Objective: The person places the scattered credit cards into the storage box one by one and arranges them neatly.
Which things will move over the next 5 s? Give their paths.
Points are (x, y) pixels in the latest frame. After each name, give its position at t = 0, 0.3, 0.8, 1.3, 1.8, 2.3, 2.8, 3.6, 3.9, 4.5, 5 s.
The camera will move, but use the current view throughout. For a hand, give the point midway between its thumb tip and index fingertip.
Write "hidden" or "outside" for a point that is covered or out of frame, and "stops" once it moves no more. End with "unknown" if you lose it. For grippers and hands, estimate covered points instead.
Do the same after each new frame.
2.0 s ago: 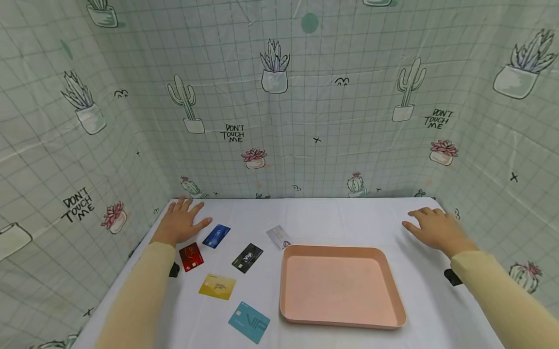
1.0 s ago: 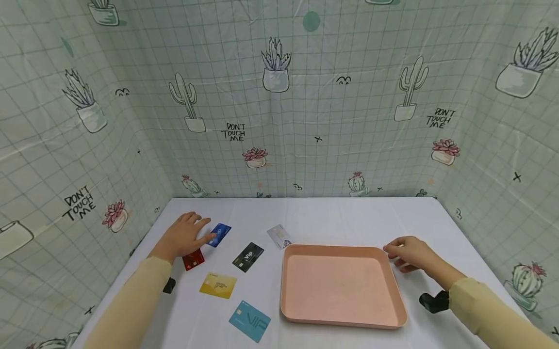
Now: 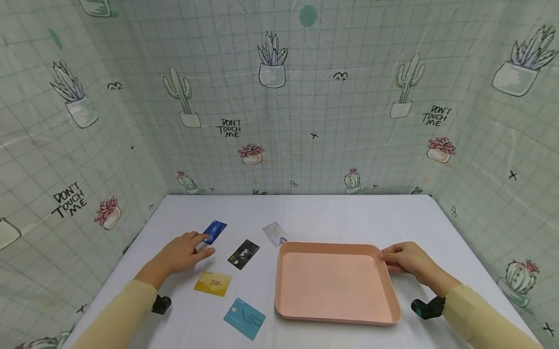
yellow credit card: (213, 283) (213, 283) (213, 283) (213, 283) (216, 287) (216, 289) (217, 289) (221, 281) (223, 280) (233, 272) (245, 271)
left hand: (215, 244) (216, 253) (218, 269) (219, 279) (222, 285) (220, 289) (220, 290) (224, 283) (226, 280) (235, 272) (246, 271)

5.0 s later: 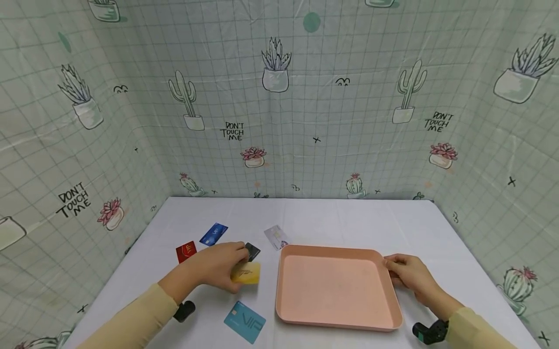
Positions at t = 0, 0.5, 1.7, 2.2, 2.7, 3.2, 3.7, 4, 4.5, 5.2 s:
yellow credit card: (245, 273) (262, 270) (294, 282) (310, 291) (333, 301) (346, 305) (360, 304) (365, 304) (372, 307) (377, 312)
left hand: (247, 274) (263, 270) (294, 282) (309, 290) (330, 300) (344, 304) (353, 303) (357, 303) (366, 305) (373, 308)

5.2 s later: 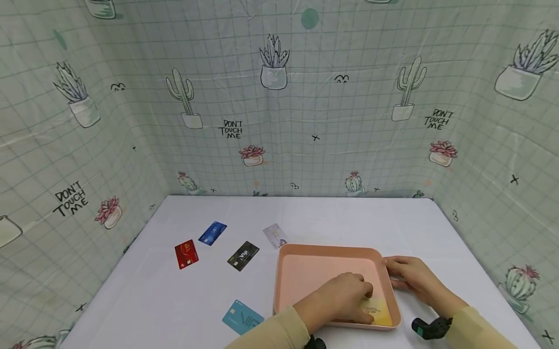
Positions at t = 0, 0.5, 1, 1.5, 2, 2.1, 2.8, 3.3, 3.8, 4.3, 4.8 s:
left hand: (372, 307) (367, 305) (360, 303) (346, 300) (327, 289) (323, 288) (300, 283) (284, 284) (269, 299) (254, 308) (245, 306)

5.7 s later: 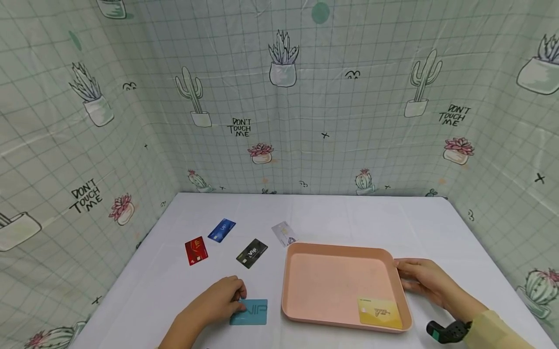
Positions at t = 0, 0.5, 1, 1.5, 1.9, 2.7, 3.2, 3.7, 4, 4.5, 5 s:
teal VIP card: (249, 311) (253, 314) (251, 314) (251, 315) (253, 306) (272, 293) (286, 288) (305, 284) (317, 285) (335, 288) (345, 288)
left hand: (248, 303) (246, 314) (247, 315) (248, 317) (252, 307) (270, 292) (286, 286) (301, 282) (311, 282) (327, 286) (337, 285)

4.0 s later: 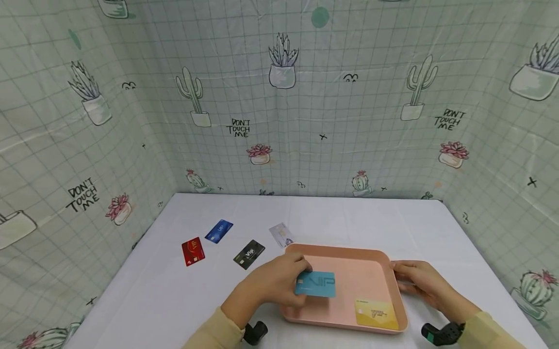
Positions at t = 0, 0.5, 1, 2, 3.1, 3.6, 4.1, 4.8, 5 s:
teal VIP card: (315, 284) (331, 288) (341, 288) (366, 287) (376, 289) (374, 289) stops
left hand: (309, 283) (324, 287) (334, 286) (355, 286) (366, 288) (365, 287) (363, 280) (342, 260) (336, 255)

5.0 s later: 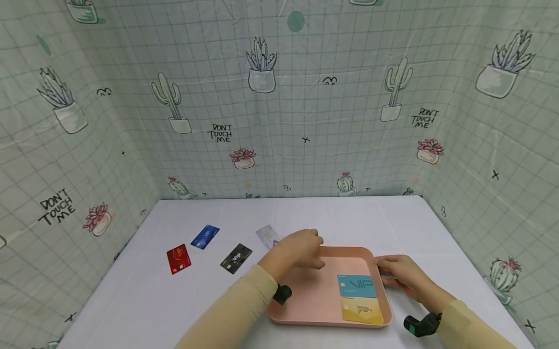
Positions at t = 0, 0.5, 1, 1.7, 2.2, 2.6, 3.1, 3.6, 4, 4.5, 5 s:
black VIP card: (237, 258) (237, 258) (237, 258) (237, 258) (237, 258) (237, 258) (239, 256) (240, 256) (239, 255) (243, 250) (251, 246)
left hand: (321, 255) (305, 247) (294, 241) (275, 239) (254, 242) (245, 248) (240, 255) (240, 259) (240, 259) (243, 256) (251, 253)

